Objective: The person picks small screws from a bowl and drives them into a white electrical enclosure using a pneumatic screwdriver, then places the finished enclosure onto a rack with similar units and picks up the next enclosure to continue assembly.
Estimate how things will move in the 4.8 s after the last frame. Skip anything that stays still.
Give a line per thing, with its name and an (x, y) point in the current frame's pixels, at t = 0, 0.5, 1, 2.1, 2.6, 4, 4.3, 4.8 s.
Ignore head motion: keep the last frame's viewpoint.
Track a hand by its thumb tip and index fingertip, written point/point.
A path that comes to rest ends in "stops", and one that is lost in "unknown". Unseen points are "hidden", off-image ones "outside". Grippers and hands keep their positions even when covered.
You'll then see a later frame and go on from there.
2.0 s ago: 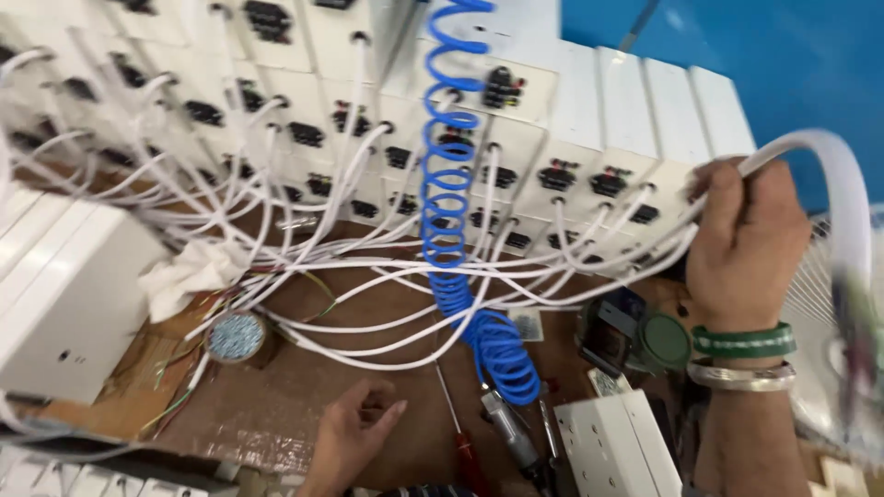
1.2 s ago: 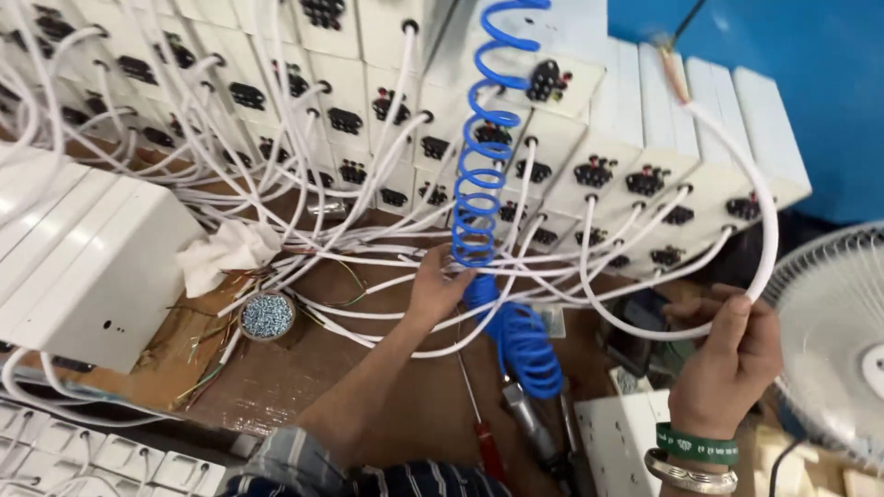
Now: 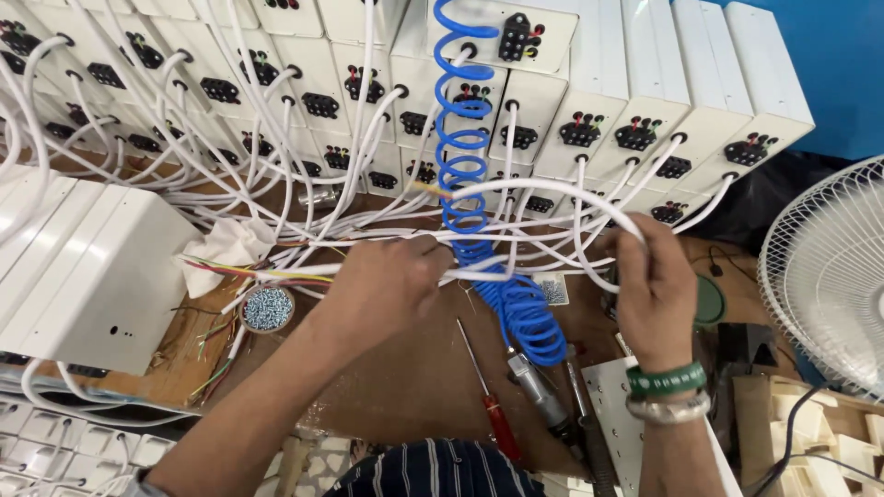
single white cable: (635, 235) (635, 233) (619, 238) (552, 275) (581, 282) hidden hidden hidden
bunch of white cables: (453, 269) (432, 255) (444, 297) (545, 354) (563, 339) (424, 257) (417, 237) (385, 251)
silver pneumatic screwdriver with blue coiled hose: (541, 396) (541, 396) (541, 396) (541, 396) hidden hidden (675, 347) (537, 391)
left hand: (427, 291)/(434, 267) (415, 261)/(416, 250) (440, 313)/(433, 300) (546, 408)/(547, 375) (554, 434)/(558, 418) (393, 300)/(420, 293) (386, 266)/(405, 260) (394, 331)/(406, 306)
right hand: (637, 235)/(632, 215) (629, 235)/(622, 219) (616, 243)/(614, 222) (499, 311)/(503, 304) (516, 383)/(521, 329) unknown

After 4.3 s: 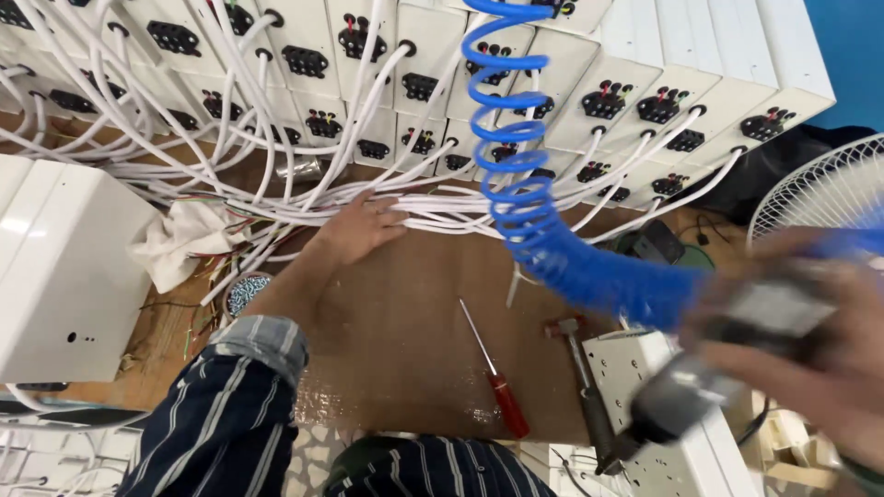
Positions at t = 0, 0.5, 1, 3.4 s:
bunch of white cables: (421, 211) (397, 221) stops
silver pneumatic screwdriver with blue coiled hose: (732, 352) (543, 367) (531, 324) hidden
left hand: (383, 240)/(404, 233) (400, 314)/(413, 288) (431, 357)/(439, 329) (296, 344)/(288, 338)
right hand: (648, 383)/(639, 296) (513, 350)/(519, 308) (505, 335)/(525, 303) unknown

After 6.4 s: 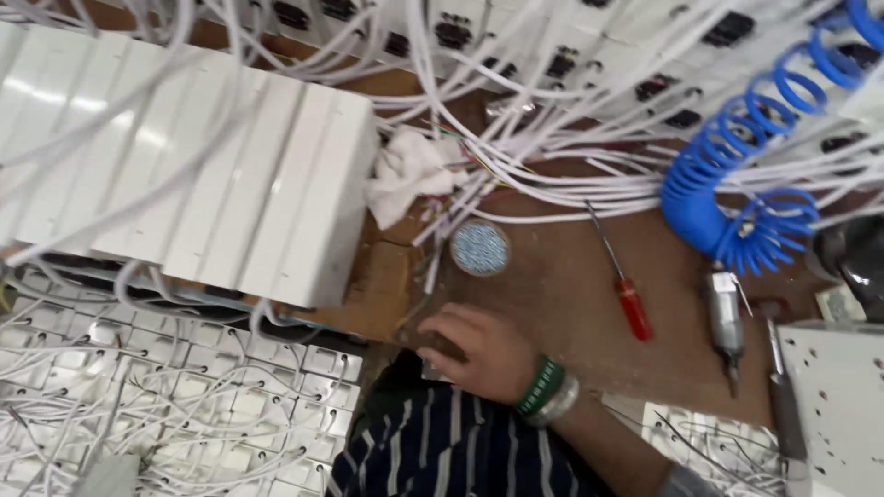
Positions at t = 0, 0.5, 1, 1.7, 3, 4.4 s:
red-handled screwdriver: (623, 282) (672, 330) (722, 376) (749, 389) stops
red-faced hammer with black grip: (782, 387) (782, 387) (782, 387) (772, 399) (761, 439) (772, 426)
white electrical enclosure with short cable: hidden (367, 480) (714, 414) (704, 385) (700, 383) (702, 390)
right hand: (427, 354)/(430, 329) (605, 362)/(622, 332) (690, 399)/(706, 391) (757, 432)/(783, 399) (789, 420)/(763, 463) (769, 422)/(766, 429)

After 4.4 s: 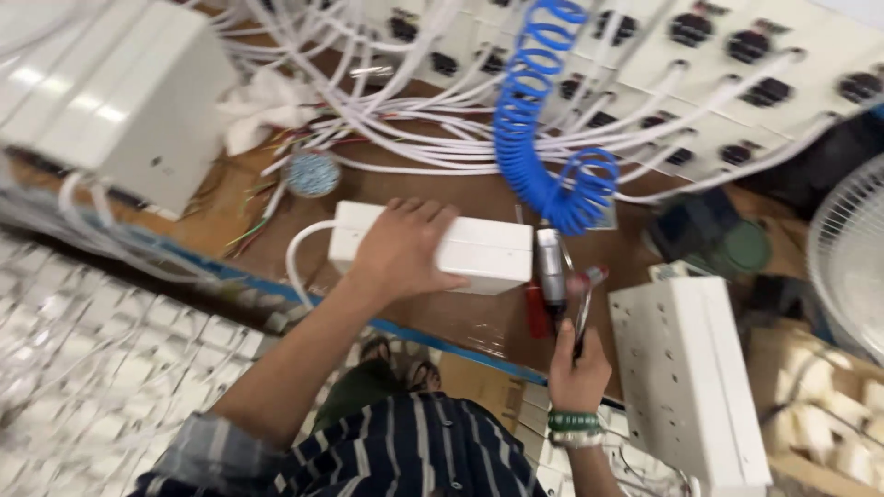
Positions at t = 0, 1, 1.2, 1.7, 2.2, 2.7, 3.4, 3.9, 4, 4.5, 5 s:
silver pneumatic screwdriver with blue coiled hose: (551, 266) (632, 226) (604, 219) (430, 141) (380, 143) (389, 168) (340, 186) (339, 200) (341, 197) (342, 199) (356, 187)
red-faced hammer with black grip: (576, 338) (622, 293) stops
white electrical enclosure with short cable: (432, 248) (387, 227) (387, 227) (387, 227) (387, 227) (374, 229) (394, 244) (414, 252) (419, 254) (426, 255) (440, 254)
small silver screw: hidden hidden hidden hidden (412, 252) (391, 245) (387, 237) hidden hidden hidden hidden
left hand: (460, 284)/(450, 212) (319, 178)/(321, 179) (315, 179)/(318, 181) (352, 230)/(355, 220) (350, 257)/(355, 240) (349, 248)/(319, 197) (358, 239)/(323, 188) (386, 240)/(361, 207) (383, 237)/(362, 222) (382, 230)/(359, 234) (383, 234)/(361, 221)
right hand: (563, 328)/(567, 339) (655, 227)/(624, 220) (663, 213)/(619, 203) (496, 134)/(495, 103) (437, 137)/(435, 102) (395, 182)/(414, 133) (359, 186)/(387, 132) (353, 208)/(374, 169) (357, 208)/(375, 173) (361, 208)/(379, 173) (363, 196)/(376, 169)

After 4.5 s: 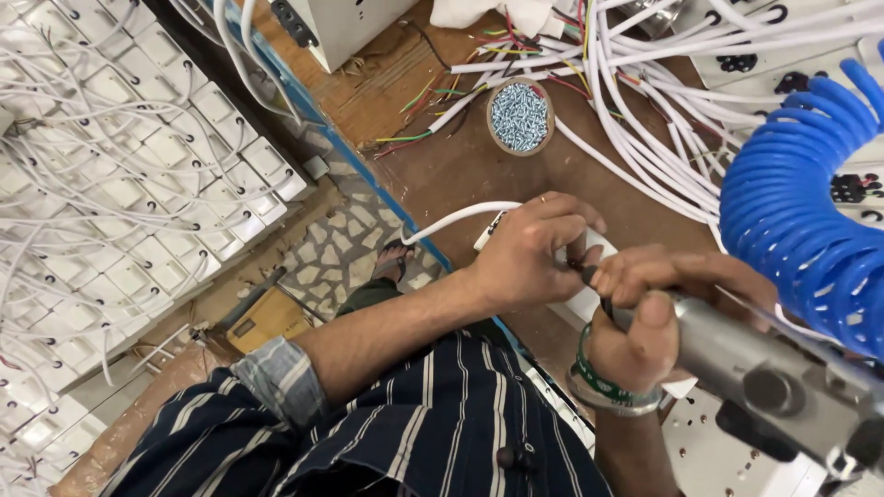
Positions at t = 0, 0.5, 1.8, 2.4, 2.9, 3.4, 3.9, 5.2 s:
silver pneumatic screwdriver with blue coiled hose: (739, 362) (732, 319) outside outside outside outside outside outside
white electrical enclosure with short cable: (580, 293) (587, 295) (611, 324) (611, 324) (611, 324) (611, 324) (611, 324) (597, 331)
small silver screw: hidden hidden hidden hidden hidden hidden (714, 488) (753, 445)
left hand: (587, 267)/(566, 258) (583, 269)/(578, 246) (572, 158)/(591, 154) (588, 143)/(591, 138) (592, 237)/(620, 223) (652, 371)/(671, 369) (703, 475)/(718, 472) (712, 438)/(779, 405)
right hand: (653, 293)/(700, 267) (649, 266)/(683, 243) (860, 436)/outside outside outside outside outside outside/(864, 490)

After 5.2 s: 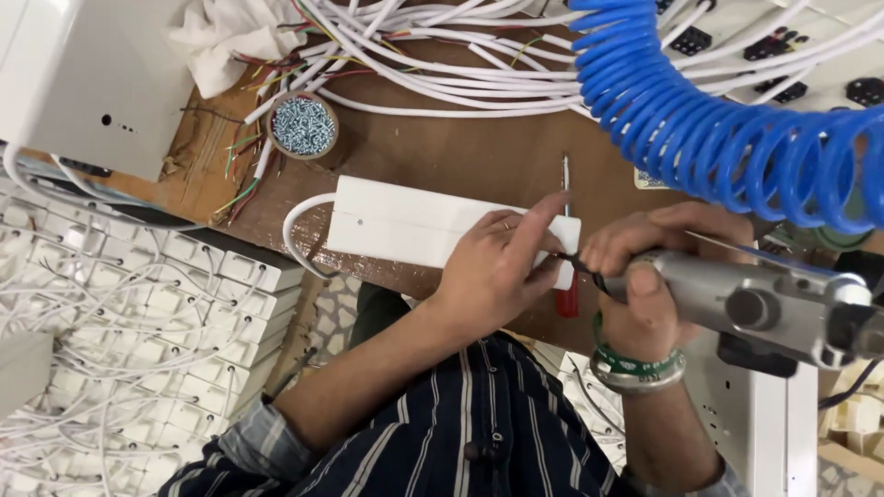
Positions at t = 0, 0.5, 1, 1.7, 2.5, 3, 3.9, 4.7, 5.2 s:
silver pneumatic screwdriver with blue coiled hose: (725, 294) (708, 313) (691, 305) (708, 282) (679, 287) (797, 279) (672, 294) (630, 269) (630, 269)
red-handled screwdriver: (566, 283) (566, 283) (566, 283) (566, 283) (566, 283) (566, 283) hidden (565, 251) (802, 299)
white electrical enclosure with short cable: (453, 231) (459, 234) (462, 235) (470, 229) (470, 225) (471, 216) (372, 186) (443, 220) (461, 221)
small silver screw: (555, 253) (549, 251) (543, 256) (541, 263) (537, 265) hidden hidden hidden hidden
left hand: (551, 268)/(563, 194) (557, 268)/(563, 186) (556, 275)/(560, 187) (555, 272)/(552, 185) (556, 276)/(552, 185) (554, 261)/(566, 190) (520, 266)/(552, 232) (566, 255)/(585, 229) (558, 267)/(595, 192)
right hand: (635, 270)/(674, 225) (615, 271)/(641, 229) (596, 266)/(635, 221) (603, 247)/(640, 213) (582, 252)/(621, 205) (713, 247)/(755, 192) (664, 332)/(727, 293) (560, 293)/(589, 265) outside

